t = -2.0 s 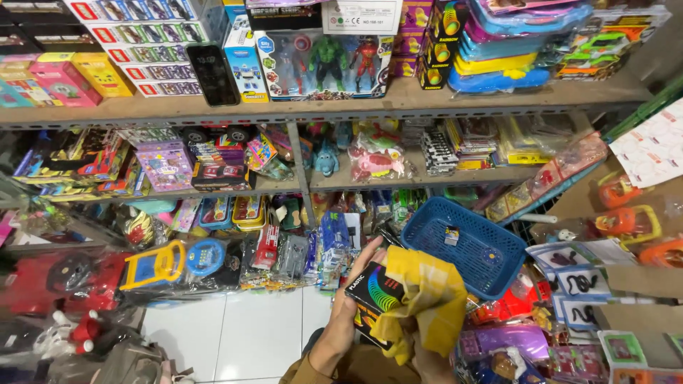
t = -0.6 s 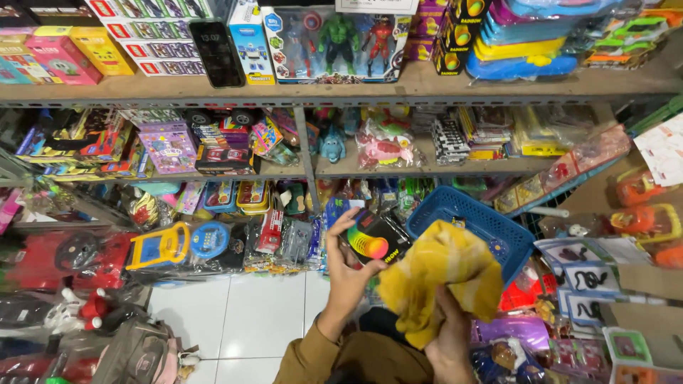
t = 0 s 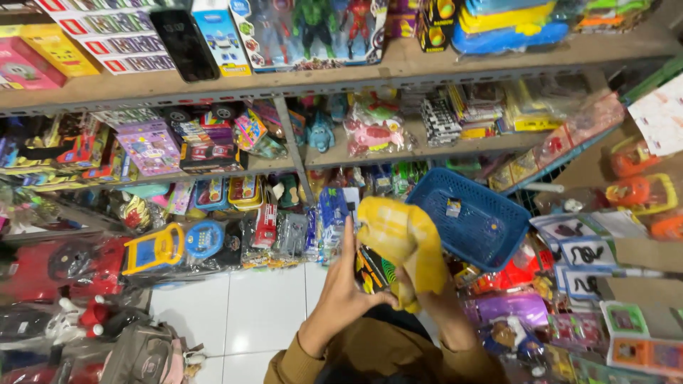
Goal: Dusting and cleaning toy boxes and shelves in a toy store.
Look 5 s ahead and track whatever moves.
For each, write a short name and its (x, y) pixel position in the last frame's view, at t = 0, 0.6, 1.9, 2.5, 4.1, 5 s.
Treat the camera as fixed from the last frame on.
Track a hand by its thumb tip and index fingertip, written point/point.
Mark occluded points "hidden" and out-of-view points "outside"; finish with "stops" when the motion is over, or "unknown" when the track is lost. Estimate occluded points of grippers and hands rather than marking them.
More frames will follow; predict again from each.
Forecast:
yellow checked cloth: (406, 243) (454, 246) (502, 191) (526, 166) (498, 186) hidden
black rainbow spring box: (375, 272) (404, 233) (480, 185) (492, 173) (403, 94) (410, 47)
left hand: (398, 302)/(347, 216) (421, 246)/(391, 207) (485, 184)/(471, 156) (529, 186)/(481, 154) (434, 93)/(396, 90) (424, 60)/(399, 39)
right hand: (394, 299)/(396, 254) (458, 263)/(442, 237) (499, 203)/(497, 189) (548, 173)/(510, 158) (527, 189)/(500, 177) unknown

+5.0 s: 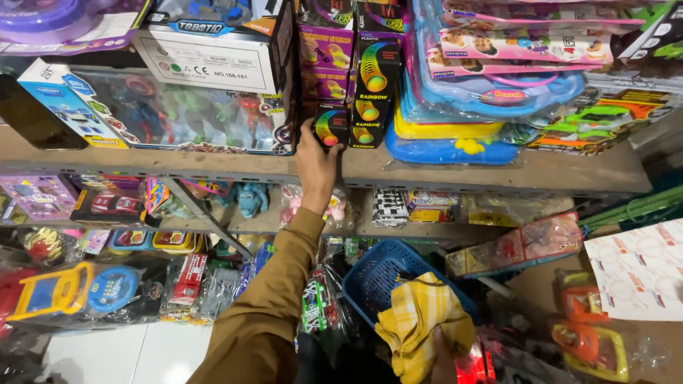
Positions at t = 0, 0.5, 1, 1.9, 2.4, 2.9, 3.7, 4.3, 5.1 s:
yellow checked cloth: hidden hidden (424, 345) outside hidden hidden (367, 363) outside (442, 364)
black rainbow spring box: hidden (409, 274) (409, 274) (409, 274) (409, 274) (422, 271) (326, 311) outside (381, 355)
left hand: (340, 146)/(309, 121) (347, 146)/(319, 121) (355, 146)/(313, 117) (284, 364)/(280, 356) (418, 274)/(403, 248) (418, 270)/(418, 270) (317, 292)/(346, 298) (260, 357)/(282, 347) outside/(352, 370)

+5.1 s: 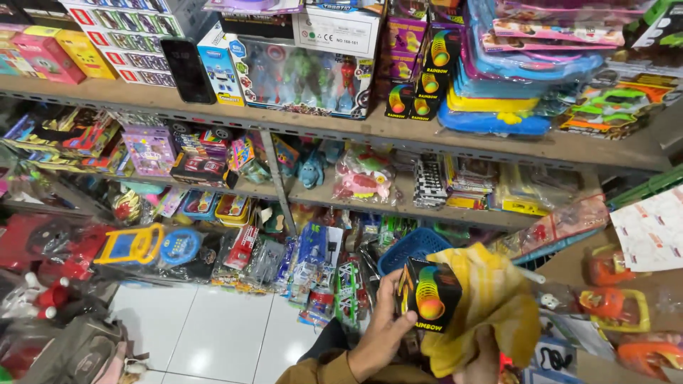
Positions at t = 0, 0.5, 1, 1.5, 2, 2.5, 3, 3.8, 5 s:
yellow checked cloth: (486, 304) (471, 303) (442, 318) (463, 324) (471, 337) (484, 336) (474, 327) (458, 335) (368, 310)
black rainbow spring box: (429, 295) (438, 303) (404, 287) (423, 309) (453, 324) (442, 315) (467, 335) (407, 315) (326, 325)
left hand: (413, 312)/(413, 277) (430, 326)/(408, 279) (379, 293)/(394, 263) (397, 315)/(396, 283) (430, 332)/(419, 287) (418, 319)/(406, 284) (434, 340)/(424, 288) (405, 330)/(399, 282) (355, 334)/(342, 290)
right hand: (482, 329)/(480, 300) (459, 319)/(462, 304) (438, 335)/(448, 308) (459, 341)/(454, 308) (453, 348)/(461, 327) (467, 350)/(494, 330) (476, 345)/(460, 315) outside/(462, 375) (363, 332)/(370, 288)

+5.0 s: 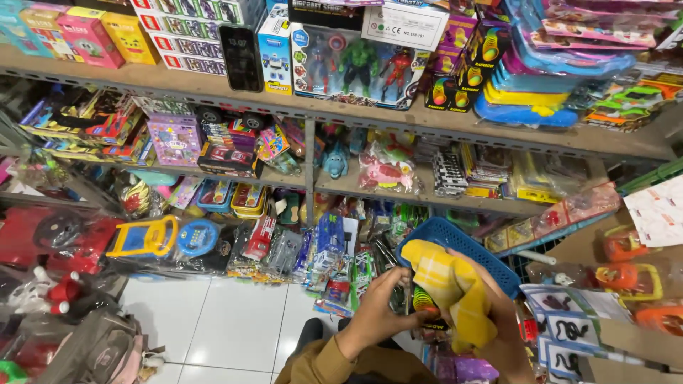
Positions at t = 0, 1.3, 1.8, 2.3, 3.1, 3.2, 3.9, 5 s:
yellow checked cloth: (450, 290) (433, 312) (446, 270) (441, 301) (470, 337) (471, 342) (478, 314) (538, 287)
black rainbow spring box: (424, 303) (401, 273) (398, 283) (403, 280) (426, 308) (436, 316) (442, 295) (505, 272)
left hand: (428, 315)/(410, 274) (389, 280)/(395, 259) (401, 307)/(385, 264) (414, 317)/(405, 275) (433, 329)/(420, 287) (437, 338)/(430, 296) (444, 315)/(431, 276) (516, 295)/(492, 250)
right hand: (447, 311)/(450, 270) outside/(452, 361) (458, 286)/(428, 265) (456, 344)/(455, 322) (460, 354)/(479, 339) (461, 358)/(482, 343) (474, 328)/(460, 306) (539, 306)/(523, 283)

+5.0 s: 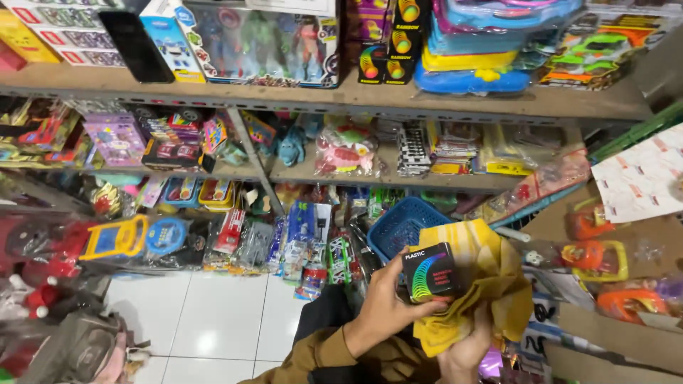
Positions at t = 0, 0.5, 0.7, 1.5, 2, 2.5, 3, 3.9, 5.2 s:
yellow checked cloth: (482, 283) (485, 296) (492, 295) (506, 308) (474, 295) (495, 297) (470, 304) (448, 290) (431, 272)
black rainbow spring box: (430, 274) (434, 278) (441, 284) (426, 278) (421, 303) (443, 333) (424, 325) (415, 306) (386, 262)
left hand: (440, 300)/(417, 249) (421, 303)/(412, 257) (428, 321)/(430, 274) (429, 300)/(399, 254) (427, 340)/(418, 286) (435, 355)/(440, 298) (419, 343)/(418, 286) (411, 325)/(412, 285) (363, 290)/(364, 235)
right hand: (481, 304)/(468, 278) (468, 313)/(488, 290) (481, 316)/(501, 289) (479, 320)/(502, 298) (468, 312)/(469, 287) (490, 318)/(502, 295) (460, 324)/(460, 300) (443, 296)/(457, 272) (402, 284)/(429, 264)

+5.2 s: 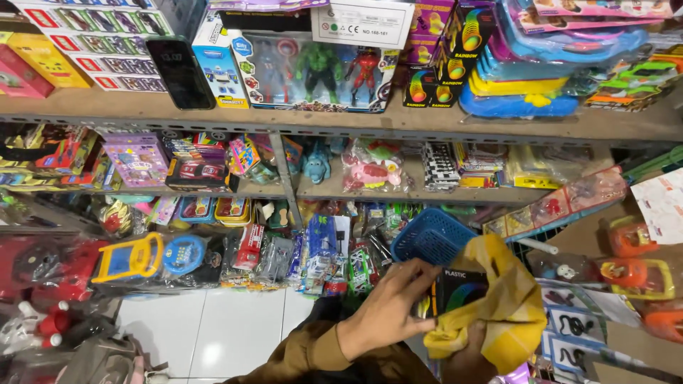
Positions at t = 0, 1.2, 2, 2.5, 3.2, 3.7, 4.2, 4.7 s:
yellow checked cloth: (499, 301) (435, 279) (413, 264) (422, 246) (458, 187) (511, 200) (528, 215) (522, 243)
black rainbow spring box: (461, 293) (395, 279) (381, 251) (396, 215) (432, 196) (459, 168) (490, 211) (492, 238)
left hand: (437, 322)/(434, 265) (391, 299)/(401, 263) (385, 265)/(378, 237) (398, 232)/(386, 210) (436, 204)/(419, 179) (455, 185)/(431, 148) (490, 152)/(476, 112) (468, 78)/(425, 57)
right hand: (467, 312)/(497, 292) (441, 298)/(456, 263) (406, 284)/(425, 261) (418, 260)/(437, 246) (461, 196)/(447, 180) (498, 213)/(519, 183) (523, 223)/(538, 199) (527, 239)/(544, 224)

